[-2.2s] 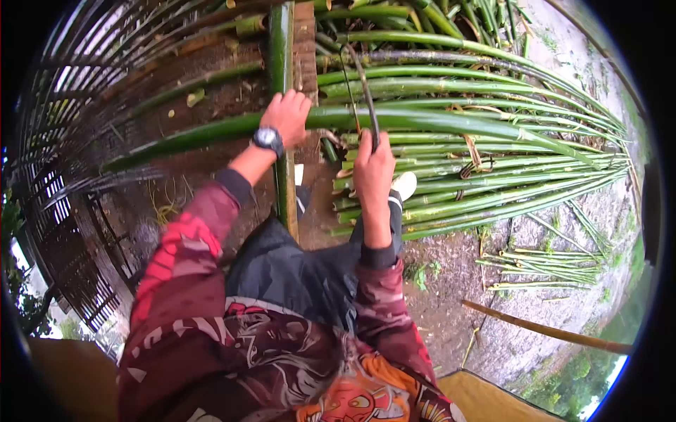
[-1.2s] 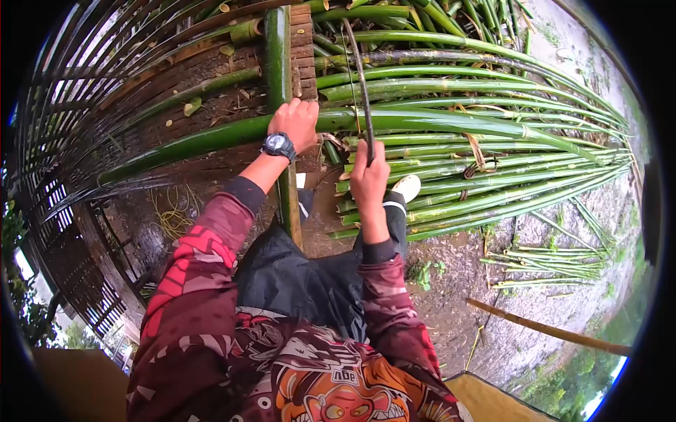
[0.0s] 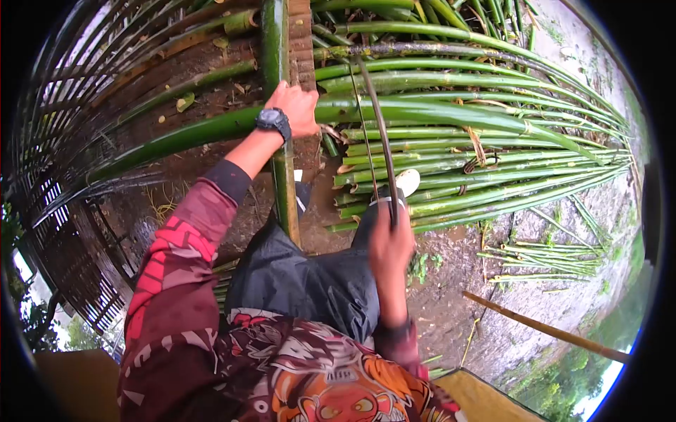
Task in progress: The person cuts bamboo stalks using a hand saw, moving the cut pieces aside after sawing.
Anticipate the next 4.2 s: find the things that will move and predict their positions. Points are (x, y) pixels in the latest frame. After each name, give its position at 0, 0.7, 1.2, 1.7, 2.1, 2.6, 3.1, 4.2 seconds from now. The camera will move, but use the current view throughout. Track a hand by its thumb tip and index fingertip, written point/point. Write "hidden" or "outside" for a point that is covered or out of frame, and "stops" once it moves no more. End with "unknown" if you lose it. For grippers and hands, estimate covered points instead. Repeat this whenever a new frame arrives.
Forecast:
metal bow saw: (381, 132) (383, 118) (371, 84) (375, 102) (374, 88) (391, 151) (374, 80) (384, 113)
thick green bamboo pole: (220, 127) (220, 123) (209, 127) (226, 125) (220, 129) (221, 119) (217, 118) (220, 112)
left hand: (315, 122)/(307, 104) (314, 109)/(315, 98) (320, 118)/(314, 100) (320, 120)/(313, 103) (308, 110)/(313, 99) (311, 109)/(311, 96) (313, 117)/(310, 100) (304, 108)/(306, 96)
right hand: (383, 204)/(384, 200) (379, 189)/(381, 187) (368, 144)/(368, 151) (374, 156)/(375, 159) (366, 146)/(366, 153) (386, 218)/(385, 209) (365, 136)/(364, 141) (378, 178)/(377, 179)

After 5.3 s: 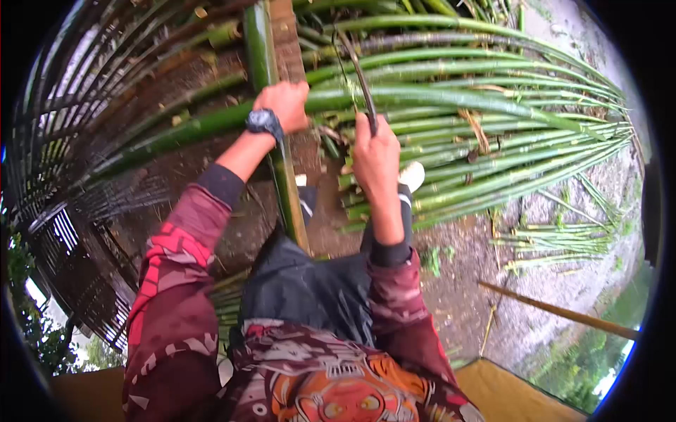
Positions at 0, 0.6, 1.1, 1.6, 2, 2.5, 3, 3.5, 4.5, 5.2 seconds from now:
metal bow saw: (361, 80) (368, 70) (365, 69) (366, 80) (366, 81) (373, 113) (411, 125) (421, 287) (190, 112) (190, 112)
thick green bamboo pole: (217, 122) (209, 124) (210, 120) (218, 113) (211, 116) (206, 112) (197, 130) (165, 197) (144, 276) (168, 340)
left hand: (301, 110)/(297, 95) (301, 115)/(298, 94) (291, 108)/(291, 90) (294, 110)/(292, 89) (293, 108)/(292, 89) (295, 103)/(292, 85) (292, 102)/(291, 75) (254, 194)/(243, 190) (198, 256)/(208, 244) (176, 309)/(179, 303)
right hand: (361, 115)/(365, 127) (361, 130)/(360, 144) (364, 120)/(361, 129) (361, 134)/(363, 145) (366, 120)/(368, 134) (372, 184)/(373, 191) (412, 207)/(406, 216) (402, 331)/(397, 332) (297, 303)/(275, 265) (219, 313)/(206, 296)

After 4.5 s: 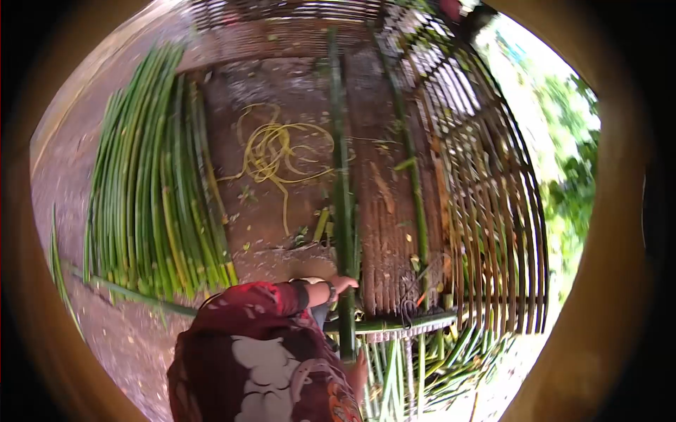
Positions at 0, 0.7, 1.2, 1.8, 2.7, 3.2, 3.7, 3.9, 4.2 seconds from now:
thick green bamboo pole: (343, 206) (256, 183) (158, 148) (93, 203) hidden hidden hidden hidden hidden
long green bamboo pole: (392, 399) (392, 399) (392, 399) (392, 399) (392, 399) (392, 399) (375, 414) outside (389, 419)
left hand: (357, 284)/(352, 284) (310, 237)/(312, 239) (198, 174)/(193, 183) (125, 163)/(107, 162) (290, 253)/(285, 251) (386, 362)/(394, 362) (370, 361)/(380, 361) (367, 379)/(375, 376) (385, 294)/(399, 293)
right hand: (335, 361)/(363, 349) (345, 320)/(359, 313) (307, 267)/(316, 252) (363, 276)/(364, 272) (364, 369)/(361, 367) (349, 361)/(346, 358) (365, 390)/(363, 386) (341, 414)/(342, 408) outside/(363, 421)

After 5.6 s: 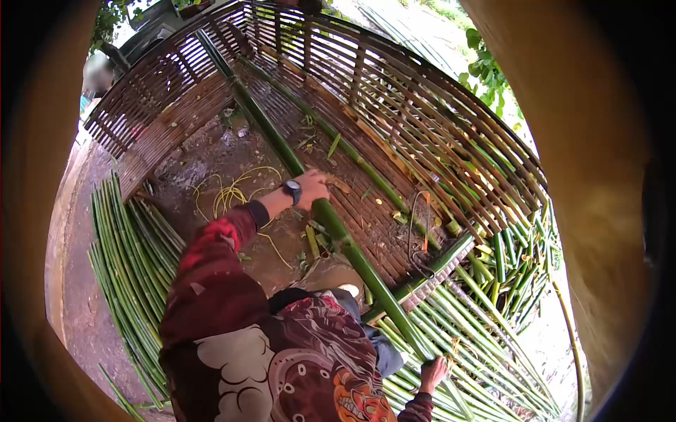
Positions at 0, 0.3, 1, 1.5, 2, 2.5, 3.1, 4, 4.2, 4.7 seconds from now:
metal bow saw: (421, 232) (421, 232) (421, 232) (421, 232) (424, 226) (459, 247) (450, 257) (459, 308) (457, 316) (461, 317)
long green bamboo pole: (325, 214) (329, 221) (340, 224) (382, 228) (374, 236) (411, 219) (422, 226) (420, 277) stops
left hand: (309, 210)/(321, 205) (322, 197)/(330, 203) (335, 203)/(326, 202) (388, 239)/(405, 228) (378, 253)/(389, 249) (410, 227)/(420, 220) (413, 229)/(423, 220) (411, 277)/(417, 268) stops
right hand: (430, 363)/(435, 360) (383, 312)/(396, 307) (409, 353)/(428, 347) (436, 305)/(449, 308) (417, 259)/(422, 254) (445, 283)/(454, 276) (434, 277)/(438, 276) (441, 328)/(441, 326) (435, 342)/(437, 339) (441, 343)/(440, 342)

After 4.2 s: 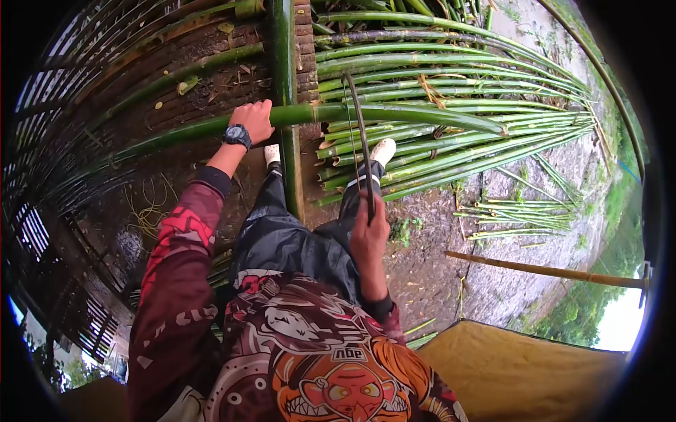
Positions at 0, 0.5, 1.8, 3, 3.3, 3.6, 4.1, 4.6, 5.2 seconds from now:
metal bow saw: (361, 139) (366, 147) (363, 131) (356, 86) (350, 80) (359, 96) (353, 78) (357, 80) (348, 78)
long green bamboo pole: (272, 116) (273, 117) (269, 110) (266, 105) (265, 99) (266, 98) (269, 97) (267, 93) (266, 106)
left hand: (270, 125)/(265, 108) (274, 123)/(266, 109) (268, 114)/(263, 103) (265, 107)/(263, 87) (264, 106)/(257, 94) (266, 103)/(260, 89) (266, 106)/(259, 91) (263, 103)/(260, 86) (262, 116)/(257, 102)
right hand: (366, 205)/(367, 193) (371, 213)/(372, 202) (372, 200)/(372, 192) (361, 127)/(359, 125) (353, 137)/(352, 131) (365, 151)/(365, 144) (354, 125)/(353, 122) (364, 134)/(366, 133) (349, 128)/(348, 125)

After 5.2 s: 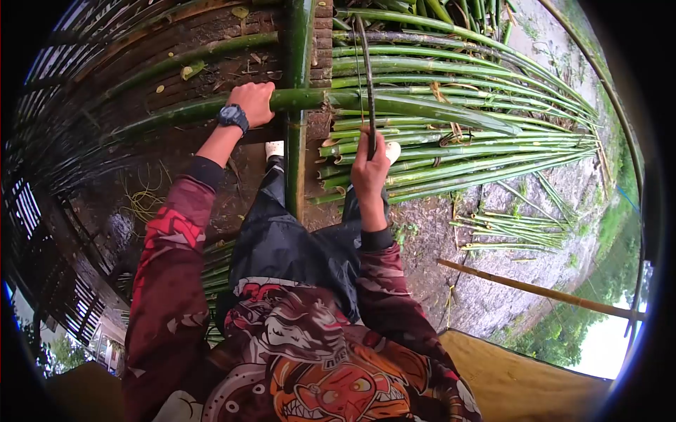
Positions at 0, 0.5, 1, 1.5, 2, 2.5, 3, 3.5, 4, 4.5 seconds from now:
metal bow saw: (369, 82) (378, 107) (375, 83) (383, 136) (376, 91) (378, 93) (377, 88) (378, 77) (370, 82) (243, 41)
long green bamboo pole: (275, 100) (275, 100) (275, 94) (275, 92) (272, 90) (272, 86) (272, 88) (272, 88) (272, 88) (188, 133)
left hand: (270, 111)/(266, 96) (272, 102)/(267, 89) (269, 108)/(268, 90) (269, 109)/(270, 92) (269, 97)/(266, 80) (270, 84)/(265, 74) (269, 95)/(265, 81) (269, 89)/(264, 78) (269, 96)/(264, 83) (270, 135)/(269, 105)
right hand: (364, 135)/(363, 131) (380, 162)/(380, 156) (366, 139)/(364, 136) (379, 192)/(381, 183) (370, 143)/(367, 140) (382, 144)/(382, 142) (372, 146)/(371, 145) (374, 116)/(374, 116) (370, 105)/(372, 105) (286, 98)/(282, 79)

